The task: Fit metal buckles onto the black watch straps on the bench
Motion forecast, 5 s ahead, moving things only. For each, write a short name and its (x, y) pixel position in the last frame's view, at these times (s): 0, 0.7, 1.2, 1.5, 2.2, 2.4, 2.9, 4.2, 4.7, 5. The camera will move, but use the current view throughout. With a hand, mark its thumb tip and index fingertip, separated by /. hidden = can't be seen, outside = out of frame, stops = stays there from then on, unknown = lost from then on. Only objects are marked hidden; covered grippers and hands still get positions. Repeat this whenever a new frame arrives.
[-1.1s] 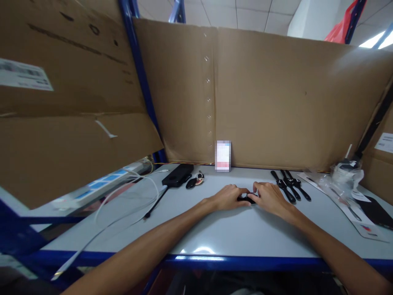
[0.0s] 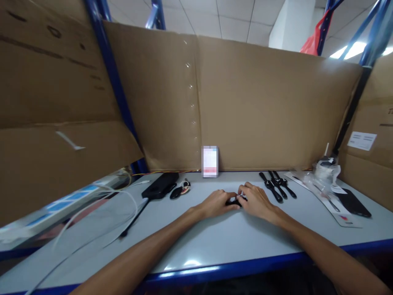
black watch strap: (234, 200) (236, 201) (234, 200) (233, 201) (233, 201) (235, 201) (234, 201) (237, 202) (243, 204) (243, 204)
small black clasp piece: hidden hidden hidden hidden hidden hidden hidden (244, 193) (261, 185) (256, 183)
left hand: (240, 207)/(237, 202) (239, 206)/(237, 203) (239, 206)/(236, 204) (239, 206)/(236, 204) (241, 208)/(237, 204) (241, 208)/(237, 204) (240, 207)/(237, 203) (241, 210)/(235, 203) (240, 211)/(232, 208) (240, 210)/(231, 209)
right hand: (240, 197)/(239, 196) (240, 198)/(240, 199) (239, 199)/(238, 199) (239, 199)/(238, 198) (241, 202)/(237, 200) (244, 200)/(240, 204) (243, 201)/(238, 202) (241, 194)/(246, 197) (262, 184)/(262, 185) (257, 182)/(256, 183)

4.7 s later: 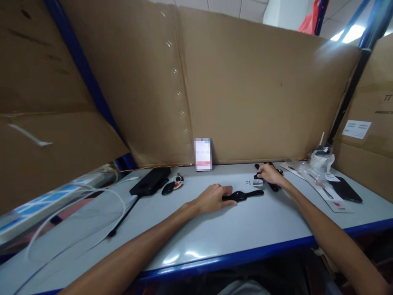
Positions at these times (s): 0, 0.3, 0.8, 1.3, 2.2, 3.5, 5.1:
black watch strap: (239, 196) (238, 196) (239, 196) (237, 186) (226, 178) (227, 179) (227, 182)
black watch strap: (280, 172) (280, 172) (280, 172) (280, 172) (280, 172) (280, 172) (288, 168)
left hand: (236, 202)/(228, 200) (236, 202)/(227, 201) (237, 201)/(227, 202) (236, 192)/(222, 197) (228, 181)/(224, 183) (229, 188)/(228, 180) (276, 189)/(270, 178)
right hand: (258, 175)/(257, 176) (253, 174)/(252, 174) (258, 177)/(255, 176) (268, 161)/(266, 163) (244, 178)/(244, 176) (282, 165)/(282, 167) (287, 166)/(289, 168)

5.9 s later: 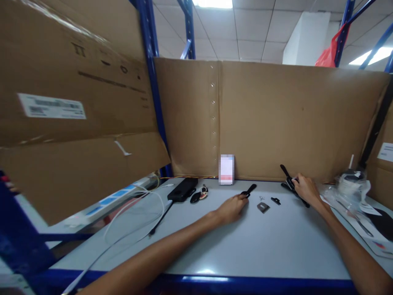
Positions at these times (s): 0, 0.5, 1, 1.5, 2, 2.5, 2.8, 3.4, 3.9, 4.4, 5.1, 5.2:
black watch strap: (254, 190) (258, 186) (241, 193) stops
black watch strap: (291, 183) (286, 187) (280, 189) (275, 193) (262, 195) (254, 192) (255, 192) (254, 197) stops
right hand: (294, 181)/(295, 182) (288, 184)/(290, 185) (282, 187)/(284, 187) (276, 190)/(278, 190) (263, 190)/(263, 193) (258, 195)/(259, 197) (258, 196)/(261, 200) (261, 202)/(256, 198) (263, 202)/(255, 201) (265, 201)/(257, 202) (266, 199)/(255, 199) (265, 200)/(255, 202)

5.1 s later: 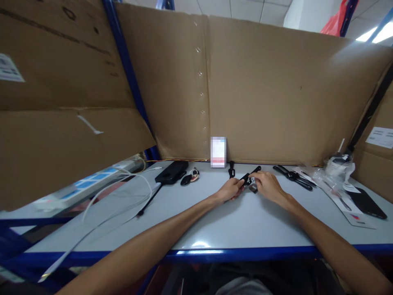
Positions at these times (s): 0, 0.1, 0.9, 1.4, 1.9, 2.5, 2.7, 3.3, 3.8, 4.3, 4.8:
black watch strap: (246, 179) (247, 178) (247, 178) (249, 180) (237, 174) (225, 168) (225, 171) (222, 172) (239, 174) (250, 157) (223, 163)
right hand: (258, 180)/(247, 179) (257, 181)/(247, 183) (251, 180)/(252, 182) (253, 188)/(253, 185) (262, 187)/(260, 189) (261, 186)/(261, 187) (260, 186)/(261, 187) (261, 185)/(261, 187) (251, 181)/(252, 184) (249, 173)/(249, 181) (265, 168)/(266, 173)

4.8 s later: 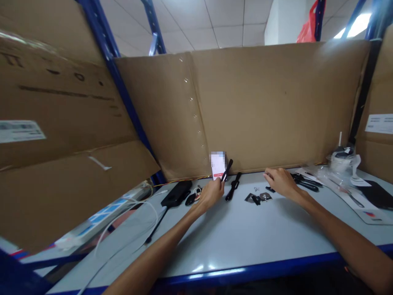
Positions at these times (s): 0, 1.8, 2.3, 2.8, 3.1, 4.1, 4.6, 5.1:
black watch strap: (224, 176) (243, 180) (243, 176) (235, 179) stops
black watch strap: (298, 179) (298, 179) (293, 177) (292, 182) (289, 184) (265, 180) (249, 183) (249, 189)
left hand: (223, 181)/(222, 185) (244, 186)/(247, 179) (240, 181)/(246, 176) unknown
right hand: (265, 175)/(267, 179) (297, 160)/(298, 162) (294, 178)/(294, 178) (290, 183)/(288, 181) (283, 183)/(287, 179) (264, 171)/(269, 173) (251, 178)/(256, 181) (250, 185)/(252, 191)

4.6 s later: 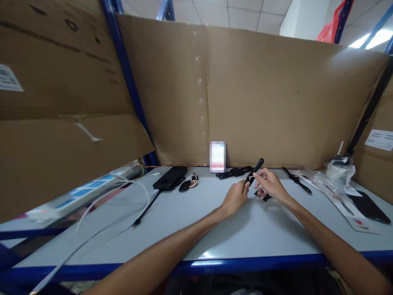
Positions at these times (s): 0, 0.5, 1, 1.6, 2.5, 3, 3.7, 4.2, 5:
black watch strap: (251, 178) (249, 184) (250, 183) (251, 183) (252, 185) stops
right hand: (251, 174)/(256, 177) (250, 181)/(251, 187) (255, 184)/(250, 181) (259, 183)/(250, 182) (259, 183)/(250, 183) (257, 184)/(248, 185) (252, 181)/(257, 187) (255, 184)/(252, 182) (254, 185)/(251, 185)

